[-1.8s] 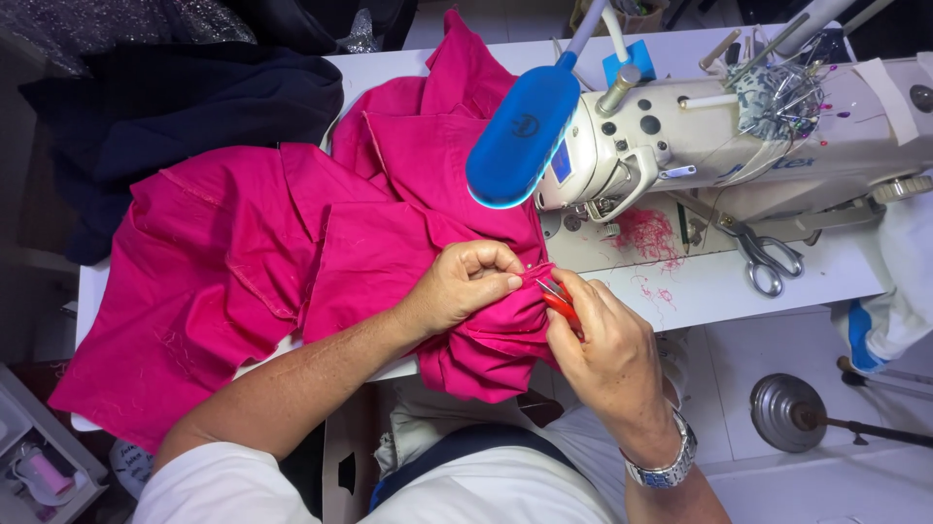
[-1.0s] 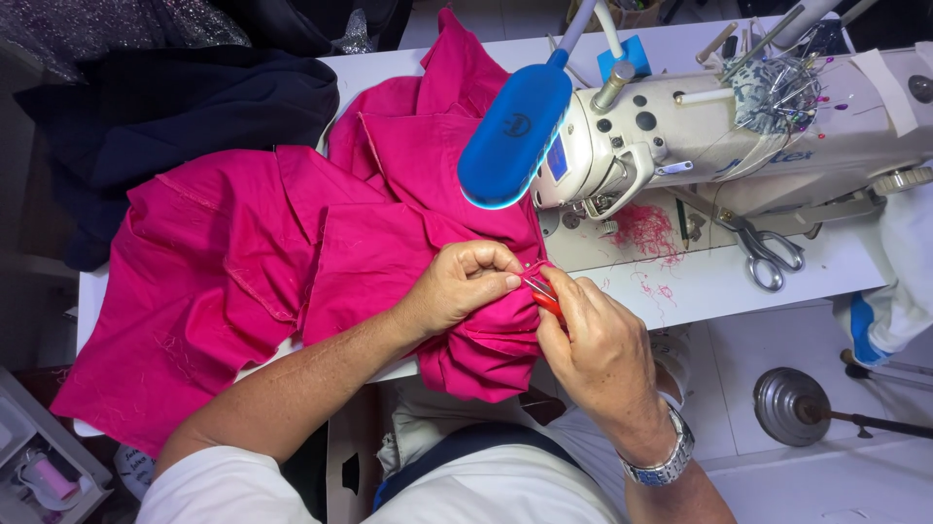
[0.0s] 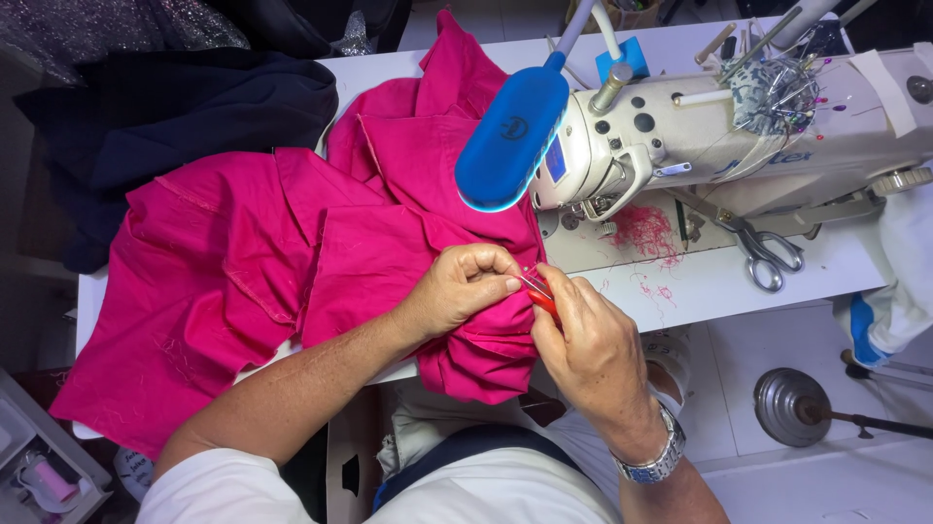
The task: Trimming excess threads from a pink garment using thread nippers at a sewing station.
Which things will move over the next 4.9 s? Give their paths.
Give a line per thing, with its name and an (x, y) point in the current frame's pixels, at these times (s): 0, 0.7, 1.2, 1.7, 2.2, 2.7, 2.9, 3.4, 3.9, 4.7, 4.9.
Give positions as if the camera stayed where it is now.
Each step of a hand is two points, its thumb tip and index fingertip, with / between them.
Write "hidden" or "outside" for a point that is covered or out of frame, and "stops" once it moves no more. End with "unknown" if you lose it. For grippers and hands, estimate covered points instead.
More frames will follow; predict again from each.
red thread nippers: (541, 298) (565, 303) (544, 298) (544, 299) (554, 302) (545, 299) (545, 301) (543, 299) (557, 300) (552, 306) (575, 292)
right hand: (545, 303)/(539, 266) (555, 305)/(558, 263) (549, 307)/(544, 268) (548, 305)/(544, 267) (552, 307)/(551, 267) (548, 305)/(544, 268) (549, 308)/(544, 270) (547, 307)/(543, 268) (552, 302)/(552, 260) (529, 291)/(540, 286) (556, 278)/(552, 277)

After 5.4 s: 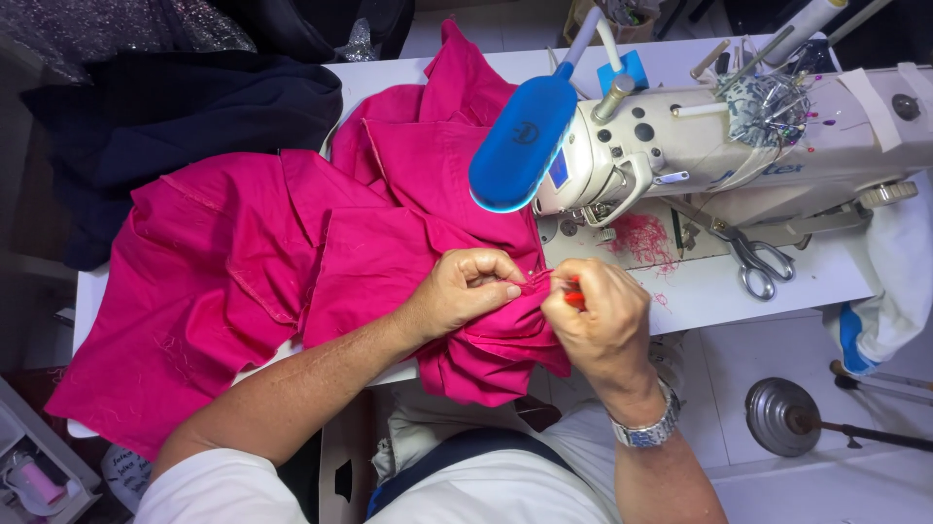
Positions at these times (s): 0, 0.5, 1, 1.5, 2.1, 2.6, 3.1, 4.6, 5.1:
red thread nippers: (573, 297) (577, 288) (575, 294) (583, 307) (551, 308) (548, 305) (547, 305) (551, 304) (559, 307)
right hand: (559, 280)/(557, 278) (565, 270)/(565, 269) (557, 280)/(555, 275) (570, 317)/(576, 274) (541, 315)/(547, 289) (540, 312)/(546, 291) (541, 312)/(546, 293) (545, 311)/(543, 270) (552, 315)/(555, 282)

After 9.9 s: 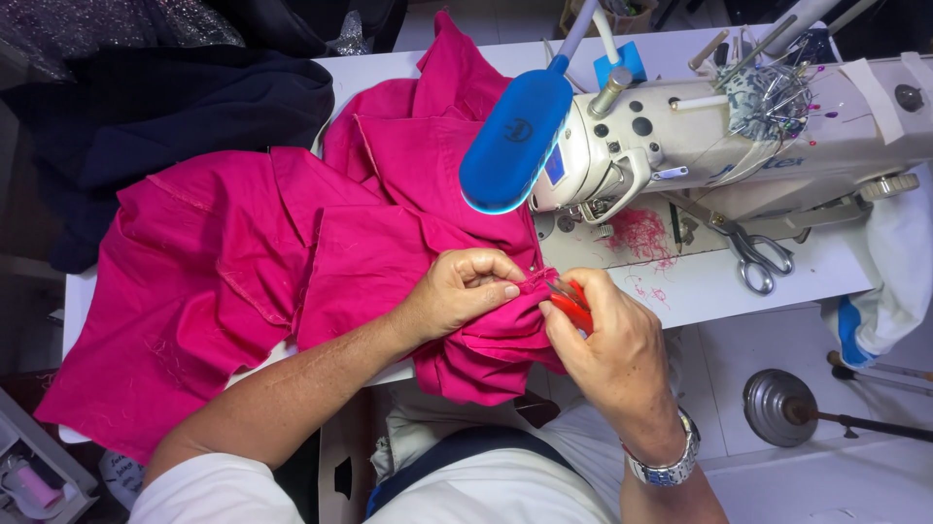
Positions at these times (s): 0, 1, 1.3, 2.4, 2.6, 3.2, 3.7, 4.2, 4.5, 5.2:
red thread nippers: (570, 304) (561, 302) (607, 292) (546, 310) (545, 310) (543, 308) (535, 307) (528, 304) (550, 310) (546, 309)
right hand: (552, 307)/(565, 291) (544, 291)/(541, 292) (585, 293)/(575, 290) (532, 316)/(539, 294) (531, 316)/(537, 295) (527, 312)/(533, 289) (521, 310)/(525, 279) (527, 309)/(524, 271) (537, 315)/(536, 278) (535, 311)/(536, 280)

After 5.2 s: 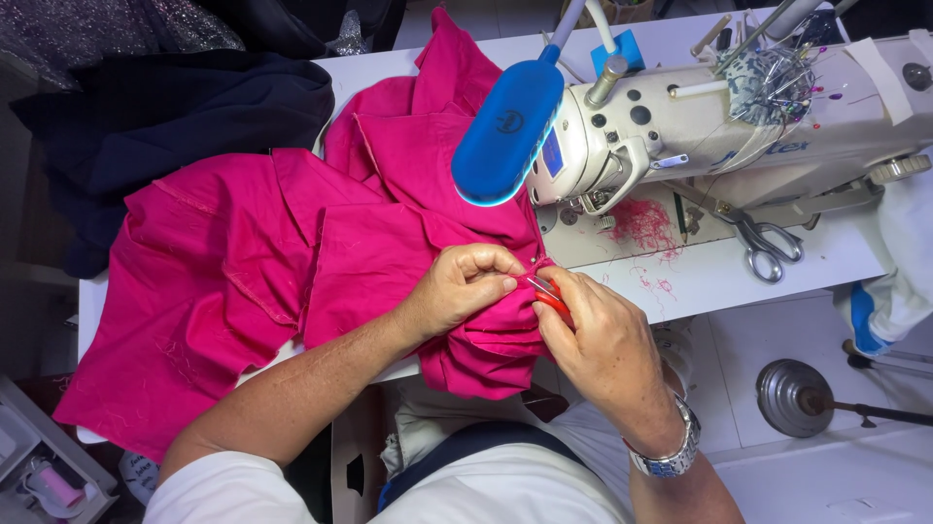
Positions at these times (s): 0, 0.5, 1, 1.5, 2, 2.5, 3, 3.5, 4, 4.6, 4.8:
red thread nippers: (551, 301) (546, 300) (545, 301) (557, 303) (554, 304) (553, 303) (557, 305) (551, 303) (550, 304) (585, 298) (586, 311)
right hand: (540, 304)/(540, 273) (537, 303)/(537, 272) (536, 304)/(534, 273) (544, 310)/(543, 282) (541, 309)/(541, 282) (542, 309)/(541, 282) (546, 310)/(544, 282) (542, 309)/(540, 281) (539, 308)/(538, 283) (556, 301)/(567, 266) (557, 297)/(562, 290)

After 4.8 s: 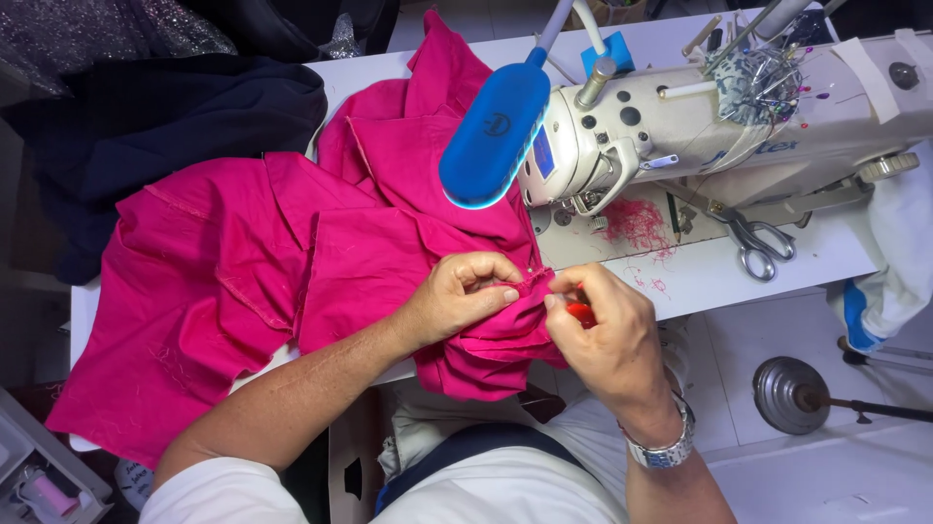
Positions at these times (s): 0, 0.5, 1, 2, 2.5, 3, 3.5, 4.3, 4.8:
red thread nippers: (579, 310) (559, 302) (607, 282) (570, 286) (604, 262) (573, 262) (591, 257) (596, 262) (578, 268)
left hand: (518, 294)/(527, 288) (520, 296)/(526, 288) (517, 290)/(523, 288) (521, 289)/(525, 286) (520, 291)/(531, 280) (520, 293)/(530, 273) (515, 289)/(522, 280) (518, 289)/(516, 286) (513, 292)/(508, 292)
right hand: (550, 297)/(555, 289) (546, 282)/(540, 284) (594, 261)/(591, 263) (540, 271)/(526, 252) (577, 248)/(569, 252) (534, 258)/(539, 269) (546, 246)/(543, 260) (550, 244)/(546, 253) (536, 245)/(530, 256)

